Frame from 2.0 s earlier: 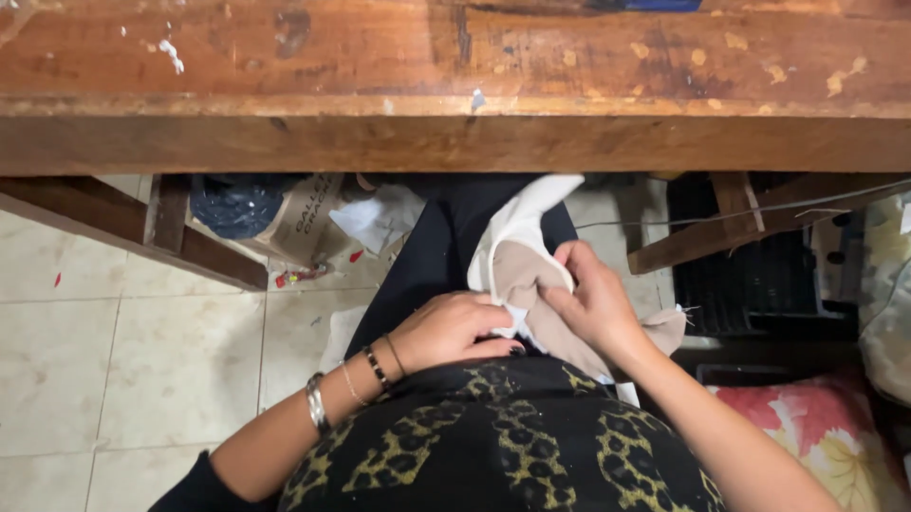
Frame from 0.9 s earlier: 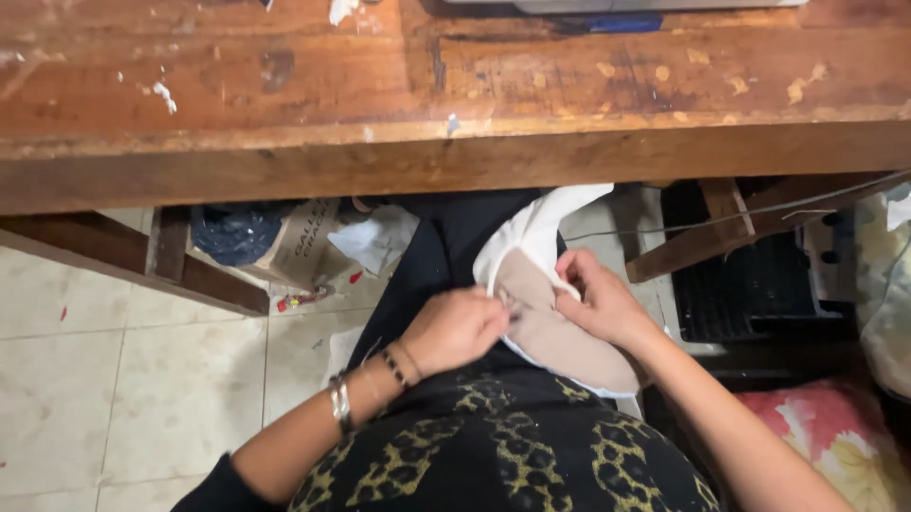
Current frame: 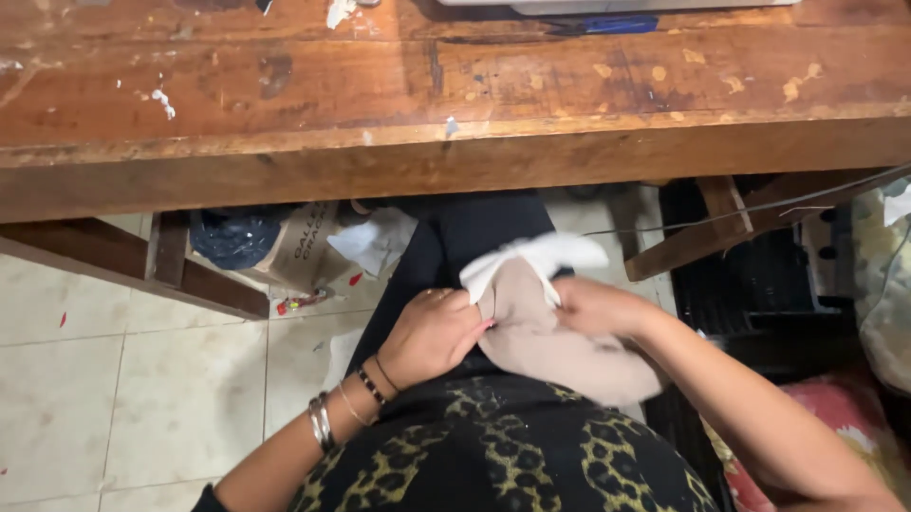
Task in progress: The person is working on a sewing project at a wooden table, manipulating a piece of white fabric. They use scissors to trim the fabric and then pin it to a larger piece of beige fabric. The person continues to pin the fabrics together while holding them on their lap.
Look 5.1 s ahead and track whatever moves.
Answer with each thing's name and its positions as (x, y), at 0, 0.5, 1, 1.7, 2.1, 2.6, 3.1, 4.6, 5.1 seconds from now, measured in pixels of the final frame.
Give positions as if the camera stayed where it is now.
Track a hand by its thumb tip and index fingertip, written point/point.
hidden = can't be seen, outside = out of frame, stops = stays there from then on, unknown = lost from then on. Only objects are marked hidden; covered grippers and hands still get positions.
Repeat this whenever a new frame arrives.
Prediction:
white fabric pouch with beige lining: (530, 306) (523, 303) (509, 296) (529, 299) (530, 264) (504, 256) (502, 254) (481, 285) (468, 284)
left hand: (491, 327)/(468, 330) (488, 334)/(470, 346) (525, 361)/(515, 361) (513, 360)/(525, 278) (549, 270)/(556, 172) (522, 268)/(537, 201) (540, 269)/(529, 229) (502, 295)/(507, 283) (495, 302)/(501, 291)
right hand: (546, 316)/(534, 320) (572, 326)/(548, 278) (519, 292)/(524, 261) (620, 313)/(613, 269) (545, 311)/(536, 301) (505, 310)/(519, 308) (498, 337)/(503, 332) (523, 276)/(537, 279) (515, 294)/(529, 301)

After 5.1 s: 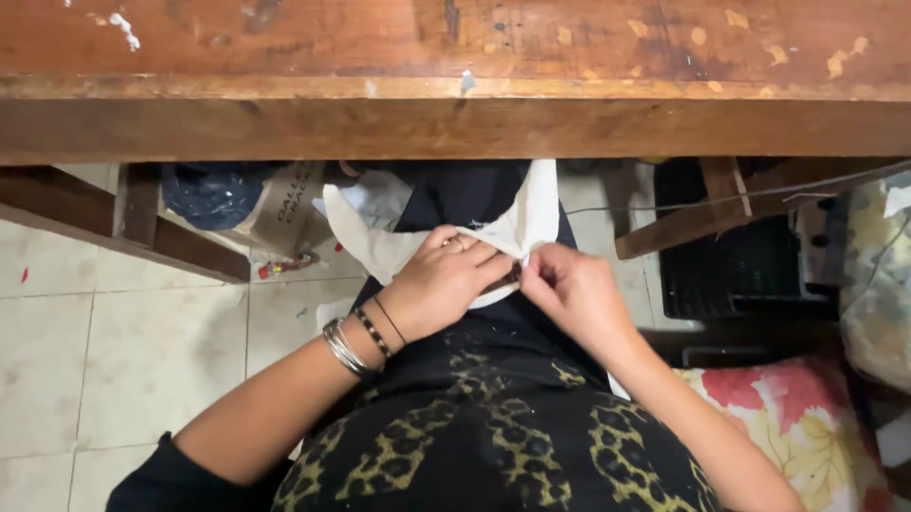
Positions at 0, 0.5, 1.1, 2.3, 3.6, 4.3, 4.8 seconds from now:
white fabric pouch with beige lining: (470, 259) (506, 268) (506, 262) (541, 274) (549, 282) (545, 274) (544, 268)
left hand: (498, 279)/(504, 268) (534, 283)/(551, 277) (542, 247)/(541, 199) (547, 285)/(585, 249) (556, 303)/(585, 270) (557, 289)/(596, 266) (550, 262)/(569, 230)
right hand: (520, 272)/(534, 279) (569, 262)/(570, 281) (552, 253)/(552, 269) (597, 247)/(589, 228) (616, 215)/(615, 236) (590, 286)/(583, 311) (591, 279)/(579, 307)

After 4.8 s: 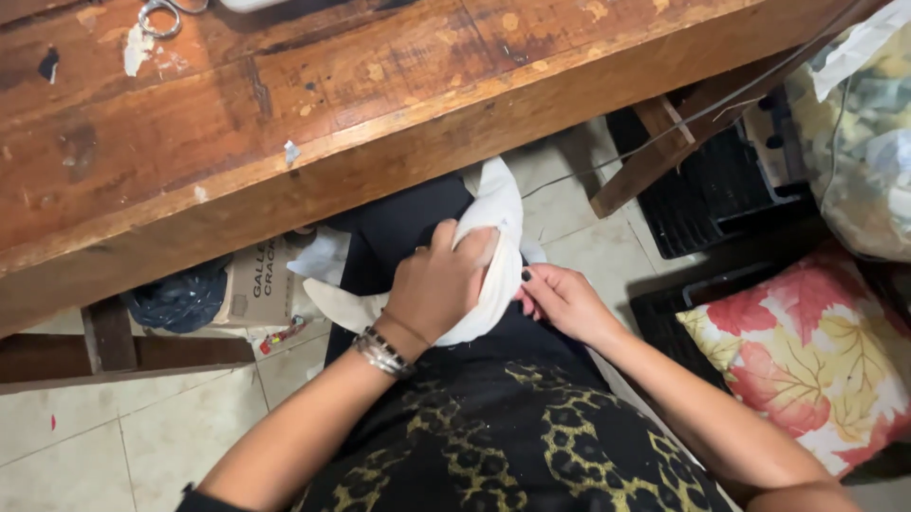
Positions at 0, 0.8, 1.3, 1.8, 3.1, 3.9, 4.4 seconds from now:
white fabric pouch with beige lining: (477, 277) (467, 272) (452, 273) (468, 285) (486, 280) (482, 299) (459, 300)
left hand: (480, 270)/(487, 234) (470, 248)/(465, 240) (433, 279)/(450, 217) (477, 285)/(458, 249) (485, 262)/(495, 251) (460, 281)/(475, 276) (434, 291)/(437, 259)
right hand: (527, 272)/(525, 303) (464, 309)/(475, 333) (542, 280)/(539, 281) (514, 258)/(523, 225) (560, 216)/(535, 198) (537, 299)/(527, 258) (485, 285)/(478, 263)

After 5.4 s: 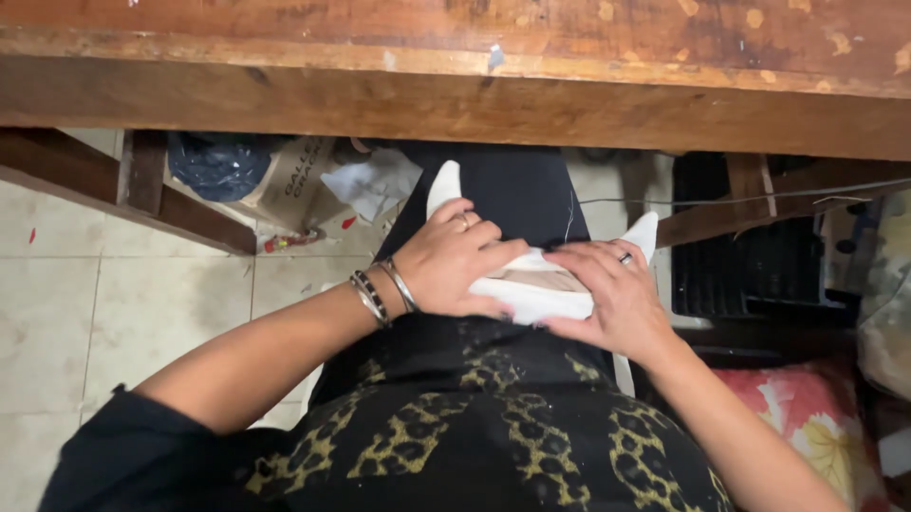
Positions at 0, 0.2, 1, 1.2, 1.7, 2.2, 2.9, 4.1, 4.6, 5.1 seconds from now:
white fabric pouch with beige lining: (532, 286) (541, 289) (556, 274) (550, 278) (666, 273) (543, 240) (511, 255) (547, 282) stops
left hand: (510, 313)/(528, 245) (514, 285)/(530, 259) (573, 263)/(584, 253) (574, 254)/(576, 259) (654, 305)/(669, 311) (496, 294)/(500, 194) (458, 301)/(473, 211) (529, 230)/(555, 240) (543, 282)/(532, 284) (542, 286)/(522, 278)
right hand: (537, 326)/(548, 257) (553, 310)/(556, 267) (623, 272)/(618, 254) (622, 272)/(614, 267) (734, 340)/(742, 348) (619, 236)/(605, 233) (625, 284)/(628, 289) (761, 237)/(734, 164) unknown

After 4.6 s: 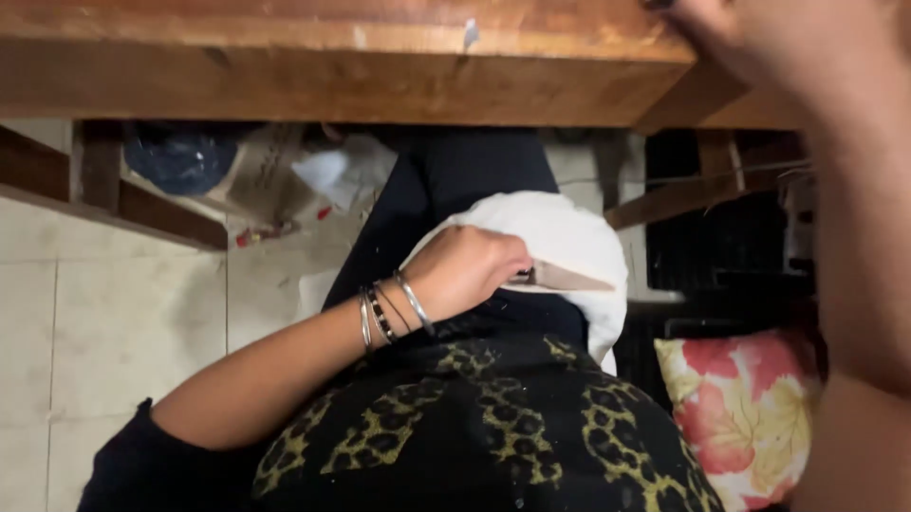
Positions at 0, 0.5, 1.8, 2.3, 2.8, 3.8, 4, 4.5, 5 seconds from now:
white fabric pouch with beige lining: (534, 259) (533, 264) (527, 247) (529, 247) (523, 263) (526, 241) (530, 241) (511, 247) (509, 262)
blue thread snips: hidden hidden (547, 267) (546, 267) (662, 253) outside stops
left hand: (525, 266)/(514, 268) (524, 269)/(504, 262) (527, 259)/(515, 262) (526, 252)/(518, 260) (369, 158)/(403, 141) (495, 292)/(529, 259) (497, 284)/(520, 249) (463, 294)/(471, 215) (488, 287)/(494, 226)

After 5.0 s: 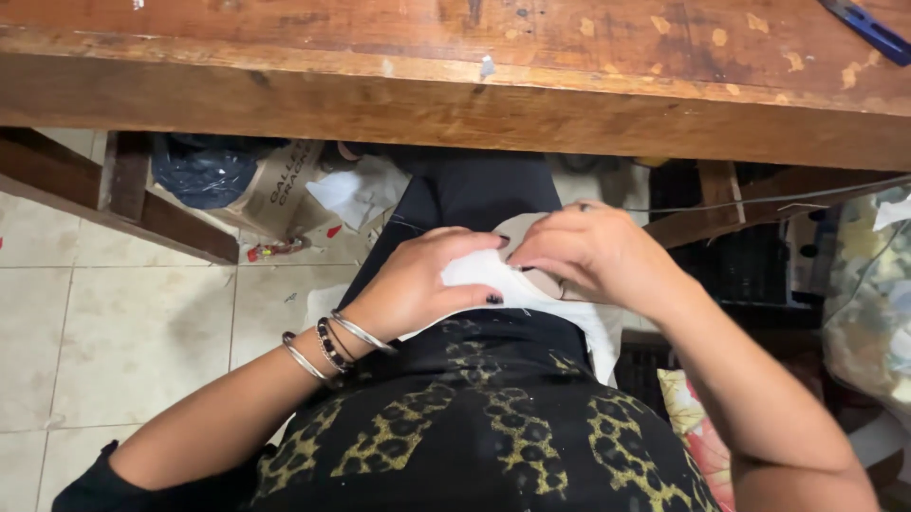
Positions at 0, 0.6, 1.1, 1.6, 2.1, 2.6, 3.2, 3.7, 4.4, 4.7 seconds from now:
white fabric pouch with beige lining: (520, 273) (523, 298) (521, 284) (533, 283) (526, 282) (567, 284) (564, 286) (562, 289) (546, 288) (534, 287)
blue thread snips: (868, 28) (868, 28) (868, 28) (868, 28) (868, 28) (868, 28) (868, 28) (770, 128) (669, 230) (548, 303)
left hand: (499, 297)/(506, 239) (490, 281)/(492, 276) (489, 284)/(499, 264) (487, 282)/(500, 263) (486, 284)/(500, 261) (533, 308)/(531, 297) (530, 266)/(525, 270) (538, 267)/(535, 271) (527, 258)/(527, 265) (527, 263)/(525, 262)
right hand: (522, 263)/(515, 264) (501, 274)/(502, 274) (534, 306)/(528, 298) (578, 300)/(569, 290) (545, 310)/(544, 305) (623, 243)/(620, 235) (811, 62)/(820, 36) (817, 48)/(822, 18) (713, 243)/(703, 203) (570, 316)/(572, 282)

